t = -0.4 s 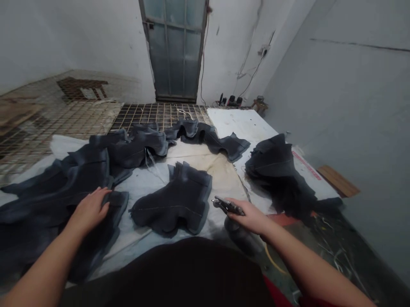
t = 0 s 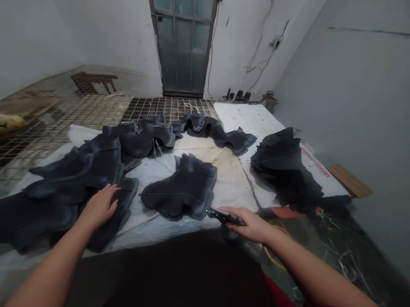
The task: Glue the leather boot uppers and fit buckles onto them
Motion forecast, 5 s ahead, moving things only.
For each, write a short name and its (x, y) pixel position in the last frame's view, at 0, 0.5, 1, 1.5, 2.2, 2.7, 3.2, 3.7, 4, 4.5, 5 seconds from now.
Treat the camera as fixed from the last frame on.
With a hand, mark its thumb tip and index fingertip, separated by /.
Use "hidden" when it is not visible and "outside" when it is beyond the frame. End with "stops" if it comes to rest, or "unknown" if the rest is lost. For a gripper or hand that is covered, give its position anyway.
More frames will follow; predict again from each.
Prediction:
metal spray gun with cup: (228, 220) (191, 217) (192, 200) (210, 183) (235, 188) (238, 192) (240, 193) (240, 194) (238, 194) (235, 193) (239, 200)
black leather boot upper: (183, 189) (183, 189) (183, 189) (178, 190) (196, 169) (196, 169) (196, 169) (196, 169) (194, 169) (189, 172) (187, 146)
left hand: (116, 199)/(118, 190) (104, 226)/(111, 213) (151, 222)/(156, 213) (191, 210)/(191, 213) (195, 189)/(194, 183) (220, 173)/(224, 174) (202, 182)/(202, 188) (191, 194)/(192, 198) (188, 202)/(189, 204) (189, 200)/(190, 202) (181, 126)/(184, 128)
right hand: (229, 226)/(216, 211) (194, 223)/(179, 216) (187, 198)/(176, 189) (205, 180)/(198, 168) (233, 186)/(229, 174) (241, 194)/(236, 180) (245, 194)/(241, 182) (242, 196)/(239, 183) (238, 195)/(235, 183) (235, 196)/(233, 183) (240, 202)/(237, 189)

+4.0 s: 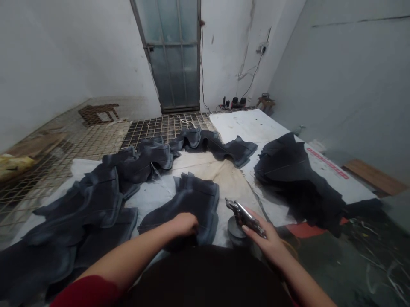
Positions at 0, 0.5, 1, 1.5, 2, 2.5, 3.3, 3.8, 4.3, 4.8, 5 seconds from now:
metal spray gun with cup: (243, 222) (240, 221) (245, 230) (254, 223) (232, 210) (203, 187) (246, 224) (236, 259) (234, 241) (173, 247) (178, 251)
black leather boot upper: (184, 210) (184, 206) (184, 170) (175, 125) (187, 148) stops
left hand: (191, 231)/(193, 233) (193, 229)/(194, 231) (176, 149)/(179, 150) (176, 121)/(180, 117) (165, 165)/(170, 161) (158, 187)/(162, 179) (168, 197)/(172, 189) (152, 218)/(156, 207) (129, 237)/(132, 225) (119, 258)/(122, 245) (117, 263)/(120, 249)
right hand: (243, 225)/(239, 207) (240, 226)/(236, 208) (246, 234)/(242, 214) (255, 228)/(250, 211) (226, 206)/(221, 193) (196, 183)/(191, 176) (241, 221)/(230, 206) (239, 268)/(223, 247) (228, 238)/(218, 220) (169, 255)/(157, 241) (179, 259)/(164, 253)

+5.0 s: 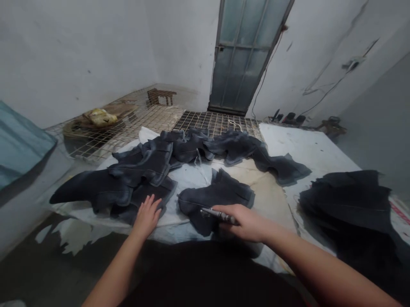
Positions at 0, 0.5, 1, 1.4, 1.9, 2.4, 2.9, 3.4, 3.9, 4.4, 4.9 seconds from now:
metal spray gun with cup: (223, 219) (247, 209) (253, 195) (274, 204) (319, 264) (338, 269) (268, 201) (245, 186) (281, 208) (288, 245) (265, 243)
black leather boot upper: (213, 200) (213, 200) (210, 197) (215, 195) (241, 145) (289, 149) (267, 160) stops
left hand: (157, 208)/(160, 200) (171, 199)/(173, 194) (219, 222)/(219, 224) (223, 211)/(222, 214) (245, 118)/(246, 119) (282, 157)/(284, 156) (204, 178)/(207, 178) (190, 198)/(194, 196) (195, 196)/(197, 194) (194, 200)/(195, 198) (180, 205)/(182, 202)
right hand: (223, 225)/(209, 215) (244, 209)/(234, 196) (249, 188)/(242, 179) (273, 202)/(269, 188) (324, 269)/(319, 250) (336, 278)/(333, 254) (264, 197)/(257, 185) (241, 176)/(237, 170) (274, 198)/(268, 189) (281, 241)/(268, 223) (266, 253)/(252, 227)

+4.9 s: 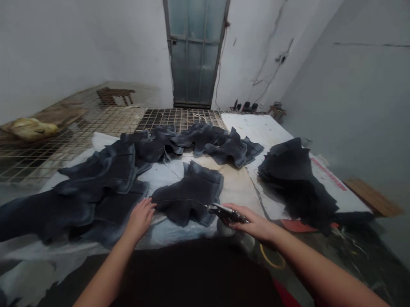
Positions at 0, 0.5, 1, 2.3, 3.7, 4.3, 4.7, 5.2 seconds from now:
metal spray gun with cup: (229, 217) (189, 203) (213, 184) (245, 218) (197, 203) (207, 219) (207, 199) (222, 182)
black leather boot upper: (190, 195) (190, 195) (190, 195) (192, 193) (95, 220) (97, 211) stops
left hand: (153, 210)/(156, 206) (136, 224)/(140, 220) (146, 214)/(150, 210) (193, 216)/(196, 205) (87, 245)/(85, 236) (104, 253)/(113, 233) (119, 237)/(123, 223) (139, 221)/(140, 210)
right hand: (231, 225)/(219, 208) (186, 209)/(177, 199) (208, 179)/(203, 172) (252, 228)/(238, 209) (197, 208)/(184, 198) (213, 225)/(197, 217) (204, 198)/(193, 188) (217, 177)/(210, 168)

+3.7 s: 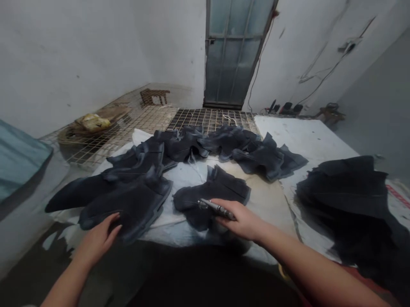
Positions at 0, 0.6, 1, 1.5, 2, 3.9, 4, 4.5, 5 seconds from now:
metal spray gun with cup: (220, 213) (230, 234) (232, 212) (251, 195) (276, 206) (252, 184) (250, 181) (286, 207) (352, 254)
black leather boot upper: (211, 194) (211, 194) (211, 194) (211, 194) (211, 194) hidden (210, 193) (223, 188) (279, 103)
left hand: (120, 225)/(119, 216) (132, 235)/(140, 219) (145, 225)/(149, 212) (161, 214)/(163, 203) (198, 218)/(204, 208) unknown
right hand: (220, 220)/(207, 205) (237, 243)/(218, 227) (228, 210)/(218, 196) (245, 188)/(238, 176) (271, 197)/(262, 185) (246, 178)/(238, 169) (245, 176)/(238, 167) (287, 203)/(282, 188) (369, 260)/(361, 241)

